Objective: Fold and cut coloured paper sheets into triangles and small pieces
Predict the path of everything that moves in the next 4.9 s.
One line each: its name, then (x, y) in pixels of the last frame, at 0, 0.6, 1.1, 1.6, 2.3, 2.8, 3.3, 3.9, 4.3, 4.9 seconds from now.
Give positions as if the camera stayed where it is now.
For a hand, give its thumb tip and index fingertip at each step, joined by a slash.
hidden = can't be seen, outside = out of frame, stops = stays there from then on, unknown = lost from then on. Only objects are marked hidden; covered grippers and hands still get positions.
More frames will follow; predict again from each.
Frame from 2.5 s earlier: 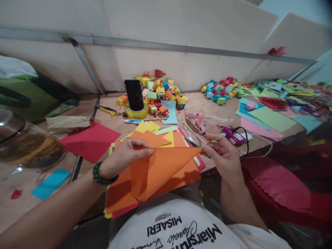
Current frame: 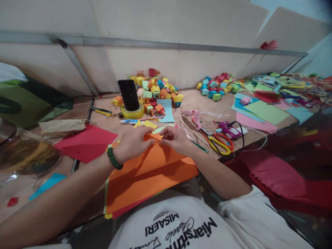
orange paper sheet: (150, 156) (147, 153) (151, 159) (161, 160) (157, 161) (163, 157) (157, 161) (153, 162) (150, 173) (163, 164)
left hand: (154, 139)/(156, 136) (163, 202)/(160, 167) (161, 205)/(156, 171) (166, 199)/(157, 168) (157, 192)/(146, 170) (157, 190)/(147, 167) (145, 188)/(140, 173) (146, 186)/(142, 174) unknown
right hand: (161, 142)/(161, 137) (162, 144)/(162, 142) (163, 174)/(162, 174) unknown

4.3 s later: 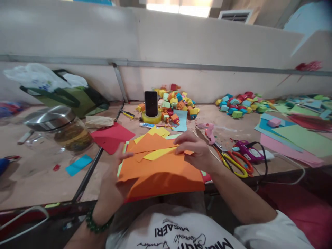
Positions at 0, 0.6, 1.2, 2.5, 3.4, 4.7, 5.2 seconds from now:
orange paper sheet: (156, 168) (169, 168) (169, 162) (170, 164) (169, 164) (169, 168) (170, 164)
right hand: (176, 153)/(176, 155) (185, 173)/(181, 176) (182, 167)/(186, 169) (182, 166)/(183, 157) (174, 176)/(167, 173) (187, 179)/(185, 184) (210, 161)/(209, 157)

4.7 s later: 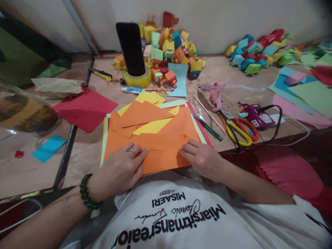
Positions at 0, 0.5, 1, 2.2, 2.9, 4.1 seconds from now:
orange paper sheet: (163, 144) (164, 139) (169, 137) (167, 144) (172, 136) (173, 141)
green craft knife: (208, 128) (208, 127) (214, 130) (189, 169) (208, 143) (203, 156)
left hand: (143, 160)/(148, 151) (151, 160)/(154, 144) (174, 150)/(180, 137) (144, 166)/(148, 153) (173, 148)/(169, 137) (175, 153)/(183, 141)
right hand: (185, 154)/(182, 157) (212, 132)/(210, 127) (225, 140)/(219, 136) (192, 161)/(189, 151) (218, 147)/(212, 144) (211, 159)/(205, 157)

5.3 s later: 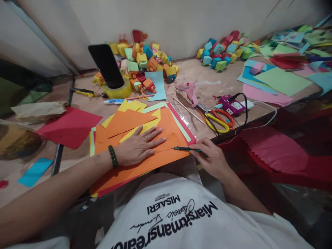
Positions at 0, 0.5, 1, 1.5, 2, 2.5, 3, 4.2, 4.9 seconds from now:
orange paper sheet: (158, 140) (156, 141) (158, 140) (158, 141) (157, 142) (157, 144) (157, 145) (157, 142) (149, 150)
green craft knife: (187, 149) (180, 151) (170, 157) (196, 137) (189, 151) (174, 157) (165, 159) (193, 119) (194, 127)
left hand: (156, 150)/(165, 140) (156, 150)/(166, 140) (156, 151)/(165, 139) (159, 150)/(151, 141) (156, 141)/(156, 136) (156, 147)/(166, 137) (156, 147)/(166, 137) (157, 160)/(151, 142) (116, 135)/(108, 118)
right hand: (193, 151)/(189, 149) (189, 153)/(184, 152) (187, 158)/(183, 156) (200, 140)/(198, 138) (190, 151)/(186, 149) (180, 158)/(176, 158) (175, 161)/(171, 161) (200, 125)/(194, 121) (169, 157)/(165, 148)

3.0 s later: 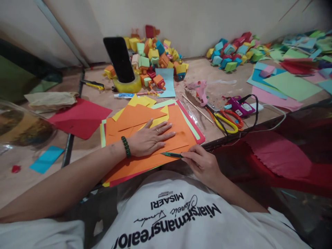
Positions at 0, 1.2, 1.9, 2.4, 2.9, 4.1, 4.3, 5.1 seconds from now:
orange paper sheet: (166, 140) (166, 138) (159, 145) (164, 147) (159, 151) (144, 155) (149, 153) (141, 145)
green craft knife: (175, 155) (204, 117) (204, 125) stops
orange paper strip: hidden hidden (121, 130) (109, 134) stops
left hand: (166, 142)/(175, 134) (167, 155)/(160, 138) (129, 127)/(121, 110) (158, 153)/(161, 147) (160, 167)/(161, 164) (131, 163)/(151, 171) (129, 157)/(153, 167) (132, 146)/(137, 138)
right hand: (185, 157)/(181, 156) (211, 123)/(205, 119) (178, 153)/(174, 143) (175, 145)/(171, 149) (171, 136)/(168, 118) (171, 143)/(167, 124) (164, 149)/(158, 131) (179, 151)/(166, 156)

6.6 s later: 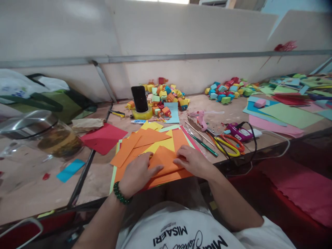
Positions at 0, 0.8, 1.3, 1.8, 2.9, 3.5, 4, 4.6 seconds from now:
orange paper sheet: (165, 159) (165, 168) (163, 170) (163, 171) (155, 166) (158, 151) (163, 150) (160, 154)
left hand: (160, 164)/(153, 158) (163, 165)/(164, 163) (161, 163)/(160, 172) (159, 163)/(161, 171) (134, 156)/(137, 154) (157, 157)/(153, 140) unknown
right hand: (175, 159)/(180, 162) (172, 168)/(176, 170) (168, 167)/(170, 171) (168, 167)/(170, 171) (179, 150)/(183, 142) (169, 154)/(164, 138) (164, 151)/(165, 137) (169, 155)/(166, 138)

